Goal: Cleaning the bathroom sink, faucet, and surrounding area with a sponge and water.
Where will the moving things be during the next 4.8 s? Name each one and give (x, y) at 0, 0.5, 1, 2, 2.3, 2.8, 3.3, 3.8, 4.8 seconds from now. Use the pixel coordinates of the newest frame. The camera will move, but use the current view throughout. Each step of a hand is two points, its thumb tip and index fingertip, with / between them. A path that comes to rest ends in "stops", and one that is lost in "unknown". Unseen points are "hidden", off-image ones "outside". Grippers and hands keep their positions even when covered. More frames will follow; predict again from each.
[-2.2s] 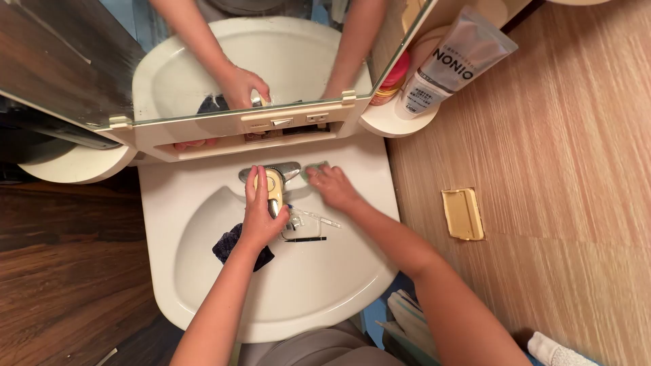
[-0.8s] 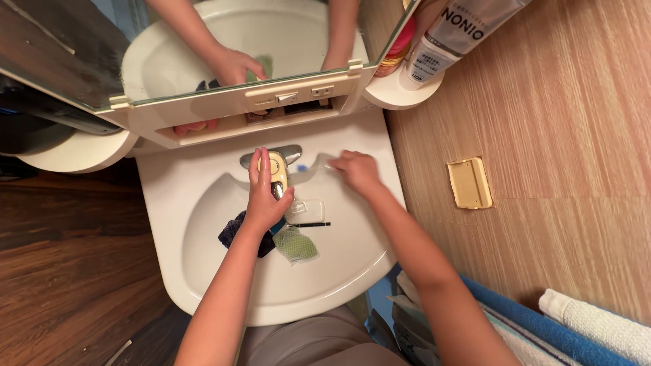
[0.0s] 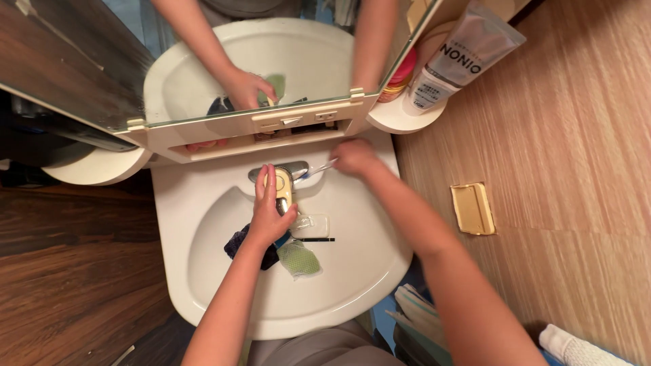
clear toothbrush with blue bristles: (318, 169) (312, 175) (331, 166) (310, 186) (315, 170) (299, 153) (277, 172) (255, 190) (300, 208)
cream faucet lever: (283, 189) (281, 187) (281, 192) (275, 197) (271, 198) (279, 193) stops
left hand: (295, 207)/(270, 164) (294, 207)/(269, 164) (296, 210)/(267, 168) (288, 214)/(257, 181) (287, 217)/(256, 193) (287, 247)/(268, 232) (257, 261)/(239, 242) (237, 276)/(223, 254) (269, 210)/(264, 204)
right hand: (331, 170)/(328, 164) (330, 171)/(324, 166) (343, 172)/(338, 165) (307, 206)/(313, 188) (327, 179)/(319, 167) (317, 151)/(307, 148) (328, 202)/(326, 182) (268, 206)/(268, 191) (317, 210)/(305, 202)

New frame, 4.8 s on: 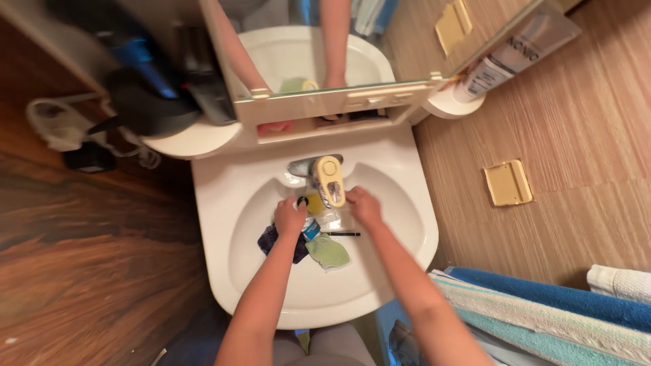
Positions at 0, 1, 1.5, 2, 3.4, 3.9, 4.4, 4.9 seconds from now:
green mesh sponge: (328, 251) (328, 251) (328, 251) (328, 251) (328, 251) (337, 251) (340, 227) (339, 220)
clear toothbrush with blue bristles: (343, 197) (320, 205) (329, 200) hidden (359, 199) (353, 222) stops
black drain plug on chain: (302, 201) (280, 210) (279, 213) (279, 215) (296, 206) (307, 201) stops
left hand: (303, 204)/(296, 200) (291, 203)/(293, 215) (293, 207)/(290, 212) (284, 218)/(284, 213) (298, 219)/(291, 205) (334, 229)/(324, 217) (361, 194)/(352, 188) (282, 216)/(288, 213)
right hand: (353, 201)/(342, 193) (336, 209)/(331, 204) (346, 209)/(336, 197) (353, 202)/(353, 200) (372, 202)/(369, 199) (340, 258)/(340, 240) (344, 215)/(336, 205) (342, 196)/(327, 195)

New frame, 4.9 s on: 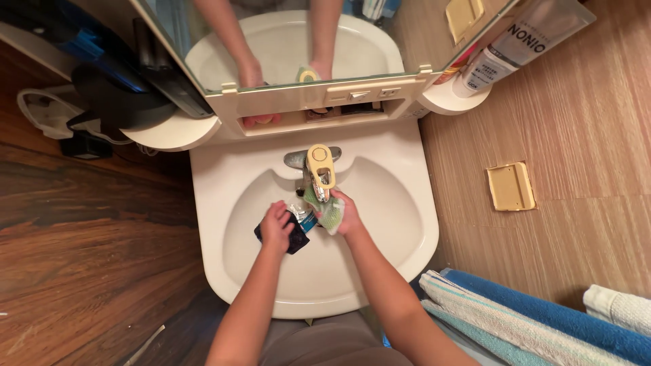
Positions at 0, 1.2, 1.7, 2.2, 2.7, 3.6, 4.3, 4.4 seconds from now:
green mesh sponge: (328, 211) (341, 203) (303, 203) (334, 158) (356, 161) (333, 144) (406, 186) (409, 217)
left hand: (274, 204)/(281, 201) (325, 201)/(325, 194) (278, 225)/(268, 207) (311, 208)/(310, 199) (322, 170)/(323, 154) (311, 239)/(312, 237) (299, 251)/(301, 249) (293, 253)/(295, 251)
right hand: (333, 188)/(319, 185) (350, 189)/(346, 183) (321, 189)/(304, 182) (334, 128)/(334, 144) (353, 153)/(363, 139) (343, 147)/(338, 137) (395, 208)/(407, 180) (401, 238)/(414, 210)

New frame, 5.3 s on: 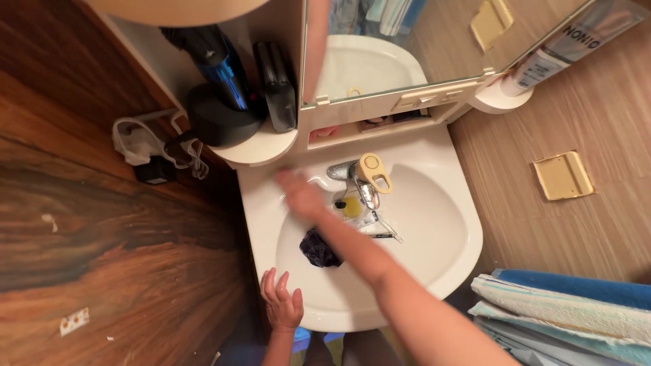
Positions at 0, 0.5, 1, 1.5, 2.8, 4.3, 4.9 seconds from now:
green mesh sponge: (288, 175) (305, 172) (251, 166) (308, 164) (249, 180) (438, 147) (395, 157)
left hand: (298, 288)/(284, 273) (300, 286)/(289, 271) (303, 284)/(293, 270) (300, 285)/(291, 272) (301, 285)/(293, 272) (295, 280)/(291, 269) (329, 247)/(323, 239)
right hand: (288, 197)/(278, 180) (311, 185)/(299, 169) (262, 180)/(247, 171) (309, 158)/(316, 138) (269, 198)/(243, 191) (458, 132)/(456, 124) (398, 153)/(406, 142)

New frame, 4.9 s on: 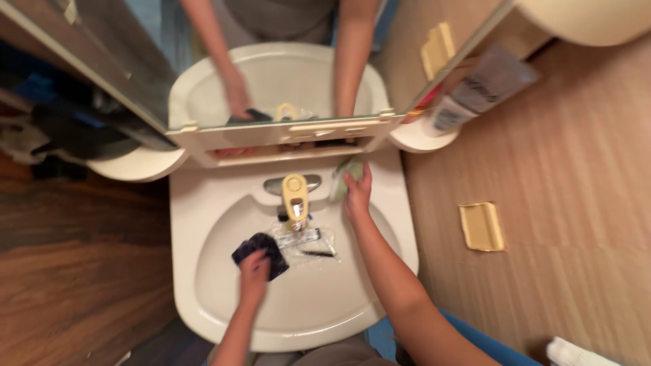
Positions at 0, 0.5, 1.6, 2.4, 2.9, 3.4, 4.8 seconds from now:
green mesh sponge: (346, 177) (314, 236) (270, 193) (338, 175) (309, 206) (317, 214) (291, 219)
cream faucet lever: (295, 196) (295, 196) (283, 220) (294, 198) stops
black drain plug on chain: (283, 217) (283, 217) (283, 217) (266, 212) (256, 209) (259, 208) (260, 231)
left hand: (267, 261)/(262, 252) (309, 228)/(305, 225) (272, 235)/(268, 229) (276, 212)/(260, 190) (273, 213)/(260, 206) (263, 206)/(257, 198) (263, 236)/(262, 228)
right hand: (347, 173)/(361, 162) (322, 224)/(304, 226) (245, 187)/(265, 186) (336, 184)/(344, 163) (323, 219)/(317, 196) (328, 229)/(314, 212) (287, 220)/(305, 198)

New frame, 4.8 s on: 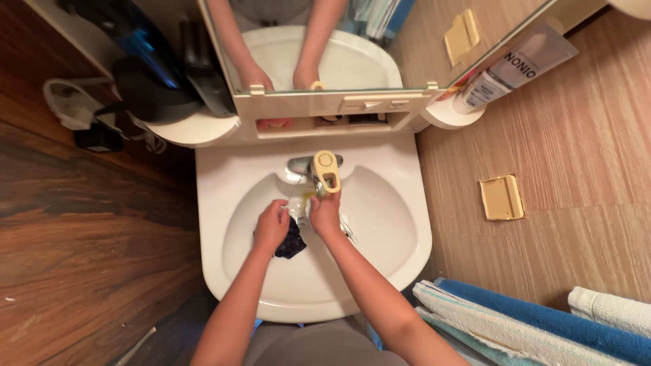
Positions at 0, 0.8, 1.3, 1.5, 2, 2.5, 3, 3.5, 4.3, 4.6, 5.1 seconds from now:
green mesh sponge: (316, 195) (335, 176) (338, 176) (347, 164) (346, 185) (308, 208) (335, 156) (326, 165) (348, 221) (336, 221) (340, 213)
black drain plug on chain: (283, 207) (283, 208) (284, 212) (280, 208) (279, 216) (272, 226) (297, 200) stops
left hand: (287, 212)/(286, 205) (287, 214)/(283, 202) (286, 214)/(283, 202) (285, 215)/(282, 201) (284, 223)/(281, 210) (277, 234)/(272, 220) (316, 188)/(325, 186) (291, 172)/(324, 170) (309, 187)/(314, 188) (329, 196)/(333, 210) (308, 196)/(292, 191)
right hand: (312, 197)/(330, 175) (318, 176)/(335, 151) (326, 180)/(331, 154) (342, 166)/(335, 154) (341, 181)/(343, 169) (328, 190)/(309, 185) (332, 170)/(333, 142) (314, 150)/(309, 150) (353, 207)/(346, 204) (355, 202)/(333, 206) (343, 195)/(336, 196)

